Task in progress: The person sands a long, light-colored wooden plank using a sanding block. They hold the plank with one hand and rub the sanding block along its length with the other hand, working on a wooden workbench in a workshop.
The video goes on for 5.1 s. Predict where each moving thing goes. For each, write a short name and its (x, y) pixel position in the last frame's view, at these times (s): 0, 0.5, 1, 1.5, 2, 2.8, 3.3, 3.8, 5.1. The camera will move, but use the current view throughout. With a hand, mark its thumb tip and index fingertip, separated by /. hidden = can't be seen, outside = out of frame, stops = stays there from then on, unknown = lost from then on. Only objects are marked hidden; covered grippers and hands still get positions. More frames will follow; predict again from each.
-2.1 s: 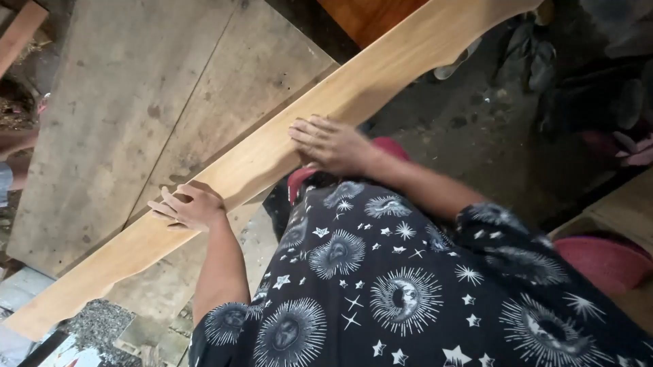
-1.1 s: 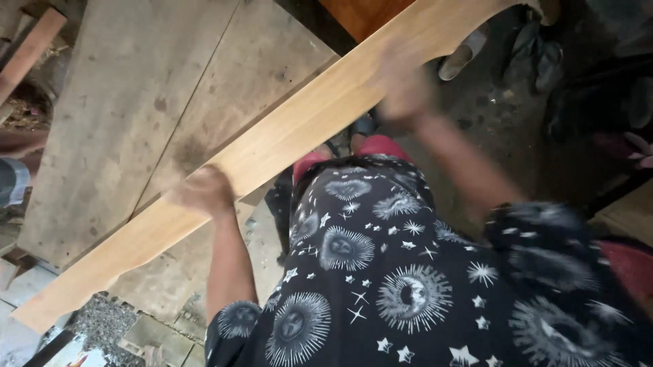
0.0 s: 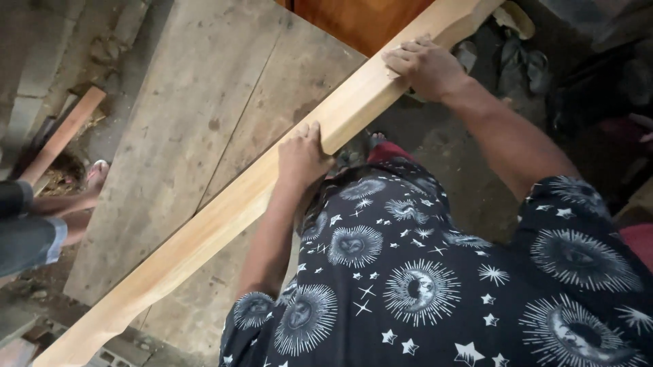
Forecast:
long light-colored wooden plank: (273, 171) (251, 167) (255, 166) (295, 127) (294, 129) (297, 129) (297, 130) (297, 129) (323, 104)
small sanding block: (406, 58) (340, 65) (410, 8) (369, 38) (344, 65) (370, 23) (355, 64) (386, 28) outside
left hand: (329, 159)/(315, 133) (305, 135)/(303, 113) (318, 125)/(304, 113) (311, 129)/(302, 114) (316, 129)/(303, 111) (309, 129)/(303, 107) (311, 127)/(302, 107) (313, 127)/(306, 106) (415, 49)/(397, 31)
right hand: (407, 72)/(386, 58) (341, 94)/(323, 74) (404, 36)/(388, 25) (372, 59)/(355, 46) (339, 86)/(326, 70) (384, 47)/(352, 40) (362, 95)/(349, 82) (387, 50)/(378, 52) (441, 12)/outside

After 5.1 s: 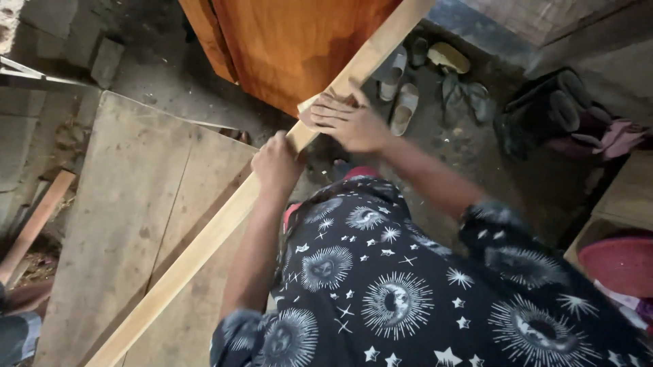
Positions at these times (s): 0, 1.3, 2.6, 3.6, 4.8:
long light-colored wooden plank: (243, 201) (230, 220) (242, 205) stops
small sanding block: (311, 109) (293, 131) (369, 40) (390, 17) (355, 59)
left hand: (306, 155)/(286, 142) (285, 180)/(272, 165) (296, 163)/(281, 157) stops
right hand: (314, 131)/(302, 114) (308, 159)/(288, 143) (385, 70)/(367, 58) (397, 56)/(385, 38) (377, 79)/(351, 70)

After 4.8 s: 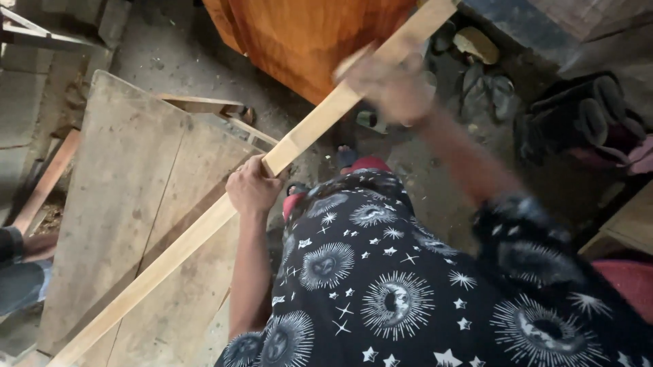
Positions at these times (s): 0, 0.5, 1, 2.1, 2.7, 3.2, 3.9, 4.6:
long light-colored wooden plank: (225, 208) (223, 211) (224, 210) (214, 218) (194, 240) (205, 232) (195, 238) (201, 232)
small sanding block: (354, 67) (381, 26) (405, 29) (274, 139) (212, 211) (256, 167) (196, 224) (215, 198)
left hand: (284, 169)/(266, 161) (276, 170)/(264, 162) (287, 167)/(266, 168) (309, 184)/(286, 146) (236, 223)/(240, 211) (264, 200)/(279, 168) (230, 250)/(229, 218) (238, 212)/(245, 192)
right hand: (376, 91)/(348, 81) (405, 66)/(388, 41) (405, 60)/(393, 40) (292, 169)/(275, 150) (336, 134)/(317, 92) (331, 132)/(313, 99) (330, 128)/(317, 99) (326, 136)/(317, 98)

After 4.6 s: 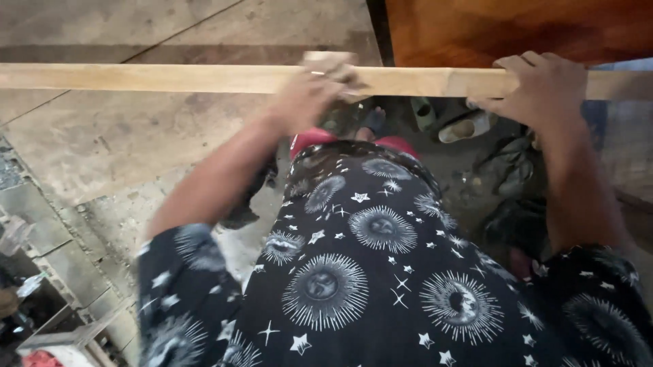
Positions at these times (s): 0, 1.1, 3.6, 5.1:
long light-colored wooden plank: (265, 80) (226, 76) (163, 76) (171, 70)
small sanding block: (330, 63) (221, 116) (29, 75) (110, 74)
left hand: (340, 98)/(359, 85) (244, 145)/(253, 132) (52, 96)/(50, 87) (114, 94)/(135, 89)
right hand: (475, 104)/(502, 63) (397, 102)/(402, 63) (256, 99)/(267, 69) (265, 97)/(279, 68)

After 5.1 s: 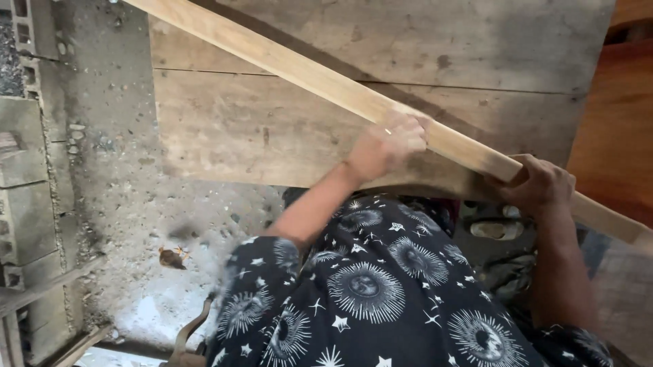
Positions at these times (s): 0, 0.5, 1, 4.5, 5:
small sanding block: (410, 117) (369, 84) (289, 57) (418, 115) (423, 116)
left hand: (405, 136)/(420, 138) (367, 93)/(370, 84) (313, 77)/(315, 68) (420, 157)/(430, 150) (431, 137)/(435, 128)
right hand: (487, 182)/(508, 164) (488, 184)/(510, 164) (492, 185)/(513, 169) (493, 185)/(518, 168) (496, 188)/(516, 175)

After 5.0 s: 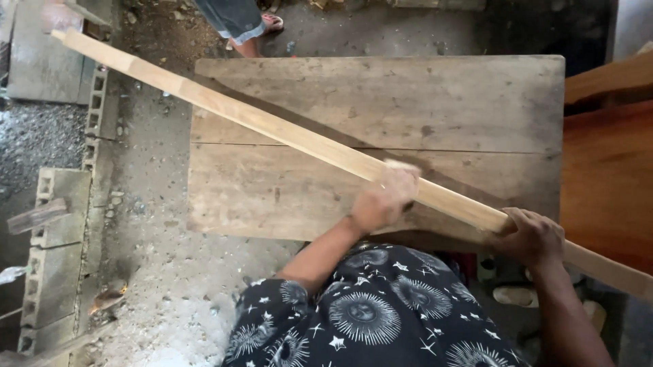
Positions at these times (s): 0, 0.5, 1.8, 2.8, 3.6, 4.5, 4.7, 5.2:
long light-colored wooden plank: (372, 169) (376, 173) (372, 170) (374, 171) (372, 169) (372, 184) (378, 184) (378, 185)
small sanding block: (402, 171) (426, 176) (436, 183) (345, 139) (302, 140) (334, 149) (339, 145) (343, 159)
left hand: (409, 188)/(414, 181) (436, 195)/(427, 189) (428, 208)/(439, 195) (347, 149)/(345, 140) (309, 162)/(315, 148) (343, 168)/(355, 157) (355, 171)/(366, 161) (359, 185)/(364, 171)
right hand: (488, 237)/(505, 224) (488, 232)/(503, 217) (485, 232)/(503, 213) (485, 232)/(505, 211) (484, 233)/(500, 211) (473, 250)/(476, 223) (485, 249)/(485, 223) (476, 253)/(482, 224)

